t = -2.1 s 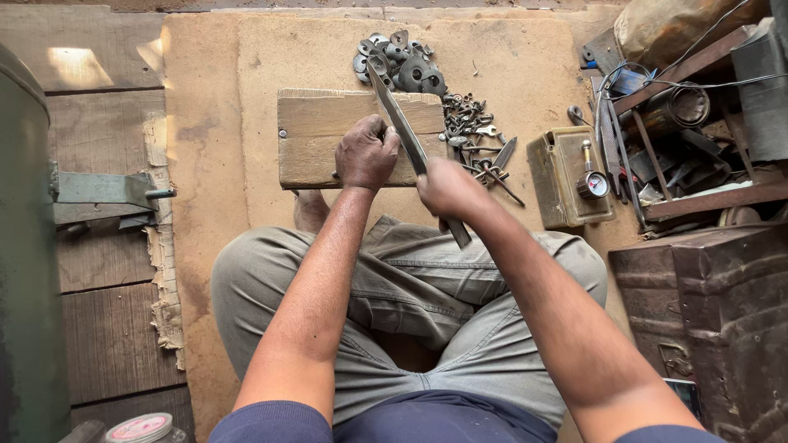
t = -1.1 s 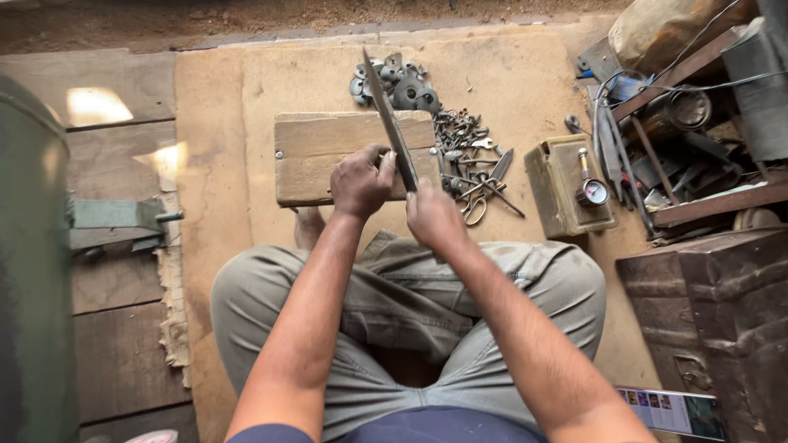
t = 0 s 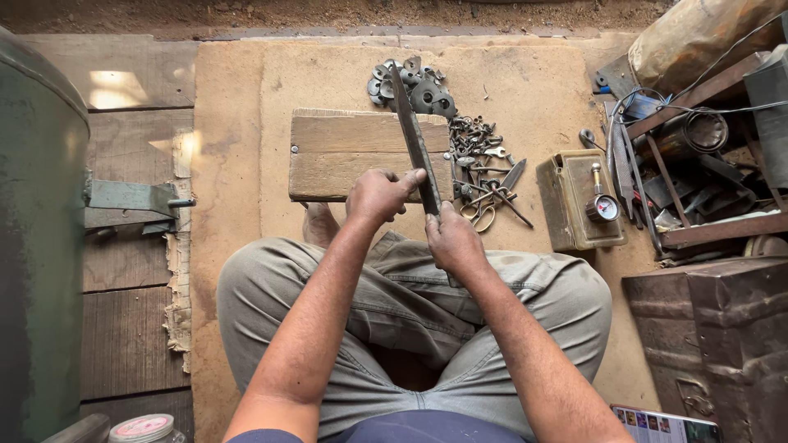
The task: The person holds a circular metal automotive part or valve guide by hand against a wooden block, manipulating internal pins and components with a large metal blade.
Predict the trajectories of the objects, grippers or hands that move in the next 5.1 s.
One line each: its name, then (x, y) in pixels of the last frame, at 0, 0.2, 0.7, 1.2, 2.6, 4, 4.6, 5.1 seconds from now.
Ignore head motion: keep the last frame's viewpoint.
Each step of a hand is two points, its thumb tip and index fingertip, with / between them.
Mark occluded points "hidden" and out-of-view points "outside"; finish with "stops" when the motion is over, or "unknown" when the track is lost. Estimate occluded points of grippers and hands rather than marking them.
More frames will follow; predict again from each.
long metal file blade: (420, 164) (420, 167) (421, 165) (418, 166) (430, 163) (421, 147) (435, 203) (435, 202)
small round metal part with pin: (404, 181) (405, 180) (412, 178) (408, 175) (412, 153) stops
left hand: (421, 173)/(404, 198) (419, 178)/(407, 197) (424, 187)/(405, 170) (411, 165)/(403, 178) (413, 156)/(412, 146) (410, 147)/(404, 158) (408, 145)/(406, 148) (407, 147)/(403, 156)
right hand: (428, 213)/(439, 218) (429, 216)/(440, 224) (432, 219)/(440, 226) (427, 215)/(439, 217) (434, 212)/(444, 216) (422, 182)/(433, 186) (444, 254)/(458, 256) (446, 254)/(459, 257)

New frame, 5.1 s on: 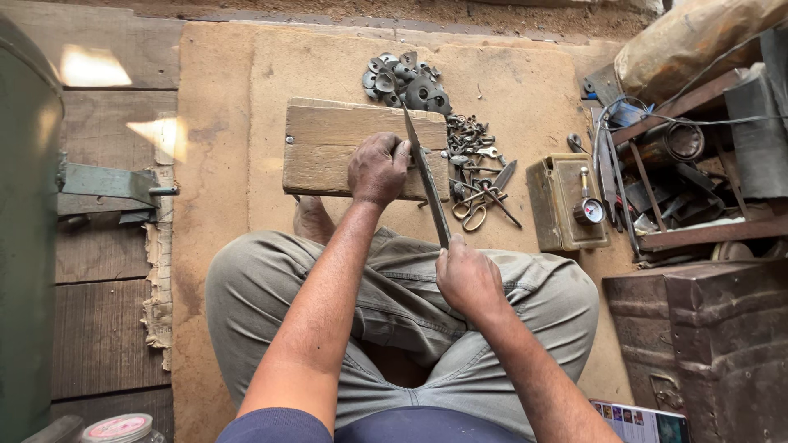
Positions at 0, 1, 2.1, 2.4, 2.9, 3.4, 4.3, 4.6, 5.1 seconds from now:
long metal file blade: (433, 199) (423, 177) (427, 206) (413, 163) (418, 171) (437, 151) (426, 142) (423, 147) (450, 142)
left hand: (406, 143)/(402, 152) (401, 146)/(395, 149) (400, 148)/(395, 148) (399, 153)/(394, 152) (398, 150)/(393, 151) (403, 150)/(403, 138) (408, 152)/(409, 150) (408, 154)/(404, 157) (406, 144)/(399, 136)
right hand: (444, 251)/(455, 255) (438, 241)/(448, 234) (443, 267)/(447, 258) (424, 211)/(429, 203) (435, 220)/(438, 216) (442, 202)/(447, 207) (432, 193)/(434, 192) (427, 189)/(428, 202) (446, 184)/(443, 188)

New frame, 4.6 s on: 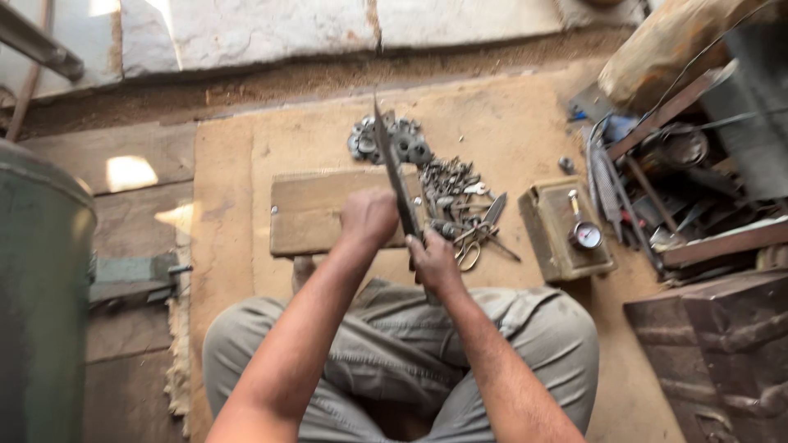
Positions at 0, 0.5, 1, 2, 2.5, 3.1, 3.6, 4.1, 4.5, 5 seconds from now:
long metal file blade: (400, 197) (422, 189) (401, 194) (398, 192) (400, 188) (403, 190) (395, 192) (395, 197) (394, 189) (398, 187)
small round metal part with pin: (391, 204) (392, 202) (385, 202) (387, 198) (388, 197) (376, 201) (374, 205) (379, 211) (385, 214) (389, 211)
left hand: (389, 205)/(388, 208) (385, 196)/(380, 190) (382, 196)/(378, 196) (379, 206)/(373, 208) (376, 195)/(370, 208) (374, 206)/(364, 208) (375, 209)/(362, 200) (385, 218)/(373, 204) (386, 224)/(381, 224) (388, 219)/(382, 210)
right hand: (409, 235)/(415, 247) (425, 228)/(426, 232) (408, 230)/(414, 235) (406, 230)/(410, 232) (408, 226)/(413, 231) (407, 225)/(413, 229) (402, 229)/(408, 236) stops

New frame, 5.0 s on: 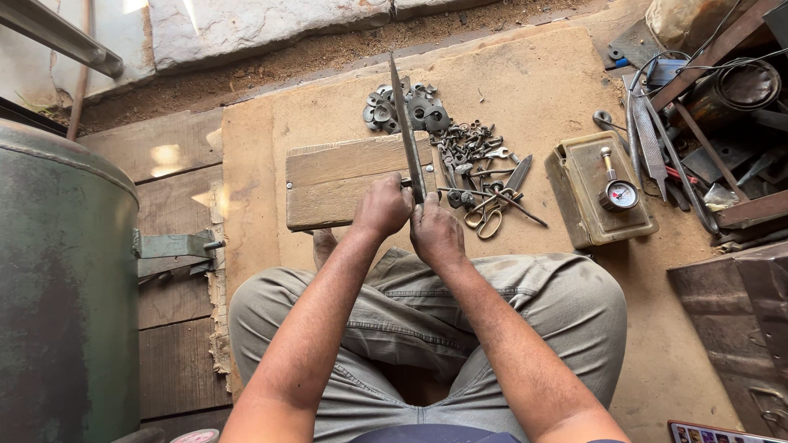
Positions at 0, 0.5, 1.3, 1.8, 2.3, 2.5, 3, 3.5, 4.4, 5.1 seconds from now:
long metal file blade: (412, 158) (413, 156) (418, 190) (416, 169) (423, 180) (425, 200) (420, 187) (420, 175) (420, 182) (404, 185)
small round metal part with pin: (405, 183) (410, 188) (416, 192) (420, 186) (417, 189) (416, 193) (414, 195) (411, 193) (408, 190) (395, 196)
right hand: (417, 205)/(426, 206) (417, 208)/(428, 208) (428, 261)/(438, 257) (428, 211)/(434, 206) (426, 227)/(438, 223) (432, 253)/(446, 249) (431, 229)/(443, 228) (422, 206)/(429, 209) (420, 209)/(429, 213) (410, 223)/(419, 221)

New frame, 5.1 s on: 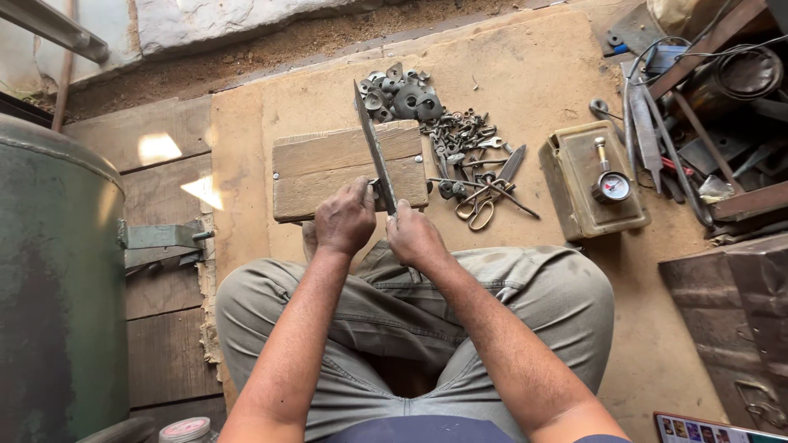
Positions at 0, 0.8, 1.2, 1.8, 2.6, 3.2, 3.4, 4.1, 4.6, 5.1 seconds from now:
long metal file blade: (384, 180) (376, 188) (381, 207) (379, 194) (377, 200) (373, 168) (378, 172) (380, 181) (384, 191) (400, 230)
small round metal part with pin: (374, 191) (356, 190) (358, 188) (362, 190) (361, 189) (363, 184) (364, 187) (360, 182) (371, 187) (374, 186)
left hand: (375, 191)/(366, 180) (359, 190)/(353, 184) (358, 188)/(355, 188) (358, 188)/(356, 186) (356, 186)/(355, 184) (356, 182)/(362, 179) (357, 178)/(363, 174) (357, 177)/(359, 175) (365, 183)/(365, 179) (370, 184)/(370, 180)
right hand: (391, 218)/(400, 215) (381, 223)/(392, 227) (387, 242)/(400, 241) (381, 218)/(395, 217) (384, 235)/(394, 238) (382, 221)/(394, 224) (380, 219)/(386, 230) (383, 220)/(386, 230) (387, 224)/(397, 234) (399, 253)/(411, 268)

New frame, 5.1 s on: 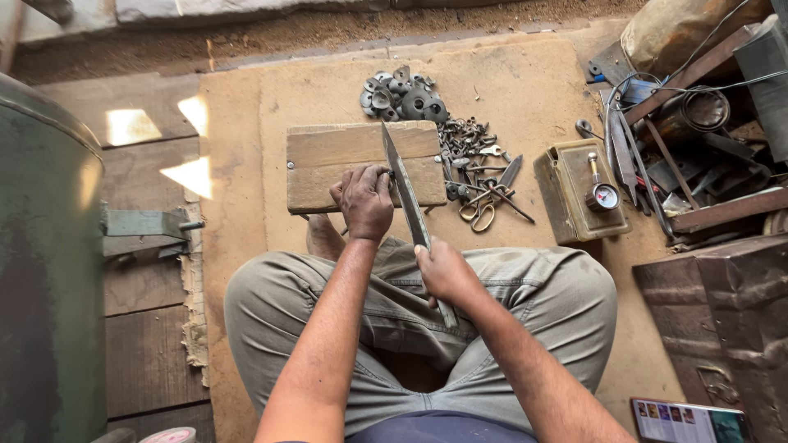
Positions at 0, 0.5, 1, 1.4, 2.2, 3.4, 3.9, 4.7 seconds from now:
long metal file blade: (416, 224) (402, 185) (420, 143) (414, 146) (404, 173) (414, 164) (448, 111) (451, 115)
small round metal part with pin: (390, 180) (390, 179) (405, 147) (401, 150) (390, 173) (390, 168) (396, 162) (418, 165)
left hand: (386, 177)/(386, 173) (385, 178)/(386, 172) (400, 151)/(404, 143) (401, 148)/(406, 143) (388, 173)/(385, 162) (380, 158)/(390, 169) (388, 159)/(395, 165) (423, 172)/(420, 156)
right hand: (415, 246)/(424, 261) (403, 206)/(402, 219) (422, 191)/(428, 201) (416, 190)/(423, 198) (410, 199)/(420, 207) (422, 196)/(424, 210) (441, 167)/(431, 166) (435, 170)/(434, 165)

